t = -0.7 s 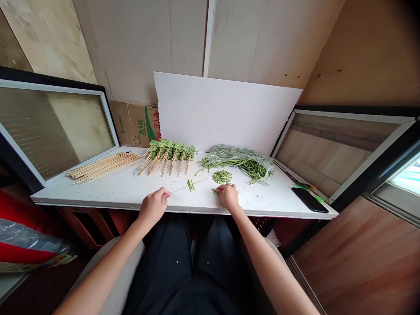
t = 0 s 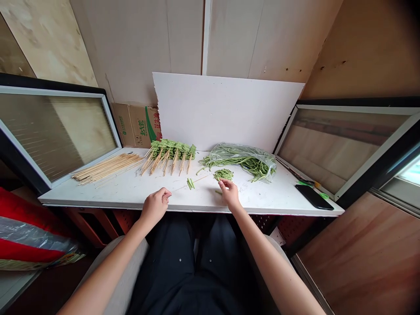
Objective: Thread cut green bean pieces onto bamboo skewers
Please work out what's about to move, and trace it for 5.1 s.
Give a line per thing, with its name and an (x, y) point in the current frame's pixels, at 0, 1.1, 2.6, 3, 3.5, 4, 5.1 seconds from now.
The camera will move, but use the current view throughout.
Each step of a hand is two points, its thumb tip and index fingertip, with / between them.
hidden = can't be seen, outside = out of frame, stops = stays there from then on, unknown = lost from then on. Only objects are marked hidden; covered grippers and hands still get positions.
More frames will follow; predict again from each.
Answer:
bamboo skewer with bean pieces: (190, 184) (193, 185) (192, 186) (192, 188) (193, 190) (196, 187) (199, 188)
cut green bean piece: (220, 182) (214, 177) (210, 180) (211, 180) (209, 183) (202, 185) (204, 184)
left hand: (168, 194)/(169, 198) (170, 193)/(171, 198) (166, 197)/(171, 199) (166, 202)/(172, 203) (170, 204)/(174, 207) (171, 199)/(177, 200) (180, 198)/(181, 208)
right hand: (218, 180)/(218, 180) (217, 177)/(212, 177) (213, 181)/(210, 181) (211, 181)/(210, 181) (207, 185)/(207, 187) (204, 188)/(203, 188) (202, 190)/(203, 190)

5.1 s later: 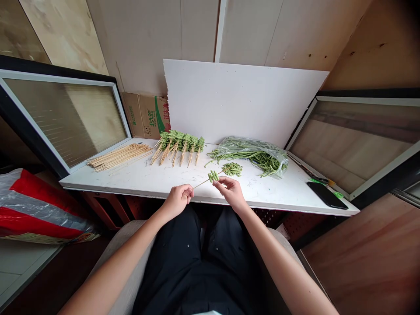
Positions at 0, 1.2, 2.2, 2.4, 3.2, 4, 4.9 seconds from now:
cut green bean piece: (215, 176) (211, 175) (212, 183) (210, 182) (214, 184) (214, 182) (205, 176)
right hand: (214, 182)/(213, 182) (223, 186)/(223, 187) (213, 181)/(212, 185) (212, 181)/(210, 185) (210, 188)/(210, 187) (210, 185)/(210, 185) (222, 180)/(223, 182)

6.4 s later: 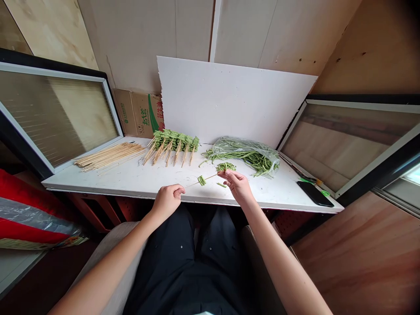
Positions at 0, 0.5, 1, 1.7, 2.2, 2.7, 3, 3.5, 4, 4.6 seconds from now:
cut green bean piece: (223, 172) (220, 175) (213, 176) (207, 180) (203, 178) stops
cut green bean piece: (221, 185) (221, 185) (221, 185) (221, 185) (221, 185) (219, 175) stops
right hand: (226, 171)/(224, 172) (222, 174)/(221, 174) (214, 179)/(213, 180) (207, 185)/(206, 184) (224, 183)/(224, 182) (223, 175)/(219, 175) stops

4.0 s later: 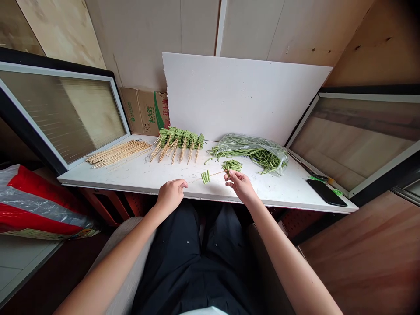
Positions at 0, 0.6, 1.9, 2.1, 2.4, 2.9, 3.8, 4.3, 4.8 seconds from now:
cut green bean piece: (228, 173) (227, 173) (212, 179) (210, 176) (204, 172) (204, 176) stops
long green bean: hidden hidden hidden hidden hidden hidden (253, 152) (253, 144) (256, 141)
left hand: (181, 186)/(187, 188) (180, 188)/(187, 189) (182, 188)/(189, 189) (181, 187)/(187, 188) (178, 182)/(181, 182) (178, 179)/(182, 180) (181, 176)/(185, 178) (185, 172)/(186, 175) (216, 155)/(215, 149)
right hand: (230, 171)/(226, 173) (228, 172)/(225, 174) (215, 179)/(211, 183) (216, 180)/(211, 182) (217, 179)/(212, 182) (226, 167)/(222, 169) (244, 152)/(242, 151) (250, 143)/(248, 144) (251, 136)/(250, 137)

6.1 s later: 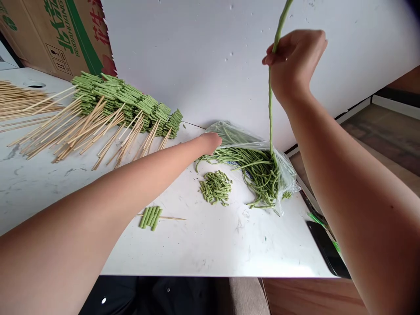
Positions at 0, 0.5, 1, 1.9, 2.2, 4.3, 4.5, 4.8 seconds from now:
long green bean: (270, 96) (243, 62) outside (108, 197) (123, 189) (83, 194) (81, 206) (44, 238)
left hand: (213, 157)/(217, 150) (219, 148)/(217, 131) (153, 81)/(147, 53) (89, 169)/(94, 171) (114, 169)/(103, 180) (73, 215)/(108, 205) (78, 222)/(109, 212) (63, 254)/(93, 238)

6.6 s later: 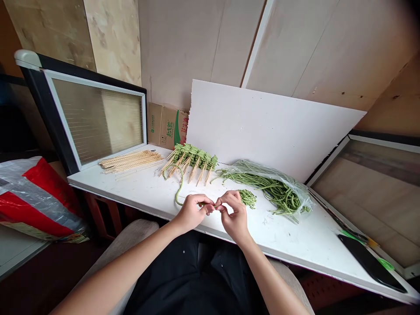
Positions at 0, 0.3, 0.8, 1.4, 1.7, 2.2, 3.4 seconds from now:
small green bean tip: (216, 207) (223, 199) (250, 197) hidden hidden hidden hidden
left hand: (214, 205)/(214, 210) (217, 205)/(218, 205) (214, 202)/(215, 202) (214, 203)/(216, 202) (214, 203)/(218, 199) (214, 204)/(213, 201) (211, 207)/(214, 212)
right hand: (221, 203)/(216, 208) (224, 197)/(224, 200) (250, 195)/(251, 198) (258, 192)/(254, 192) (249, 188)/(244, 187) (220, 203)/(218, 200) (215, 211)/(216, 210)

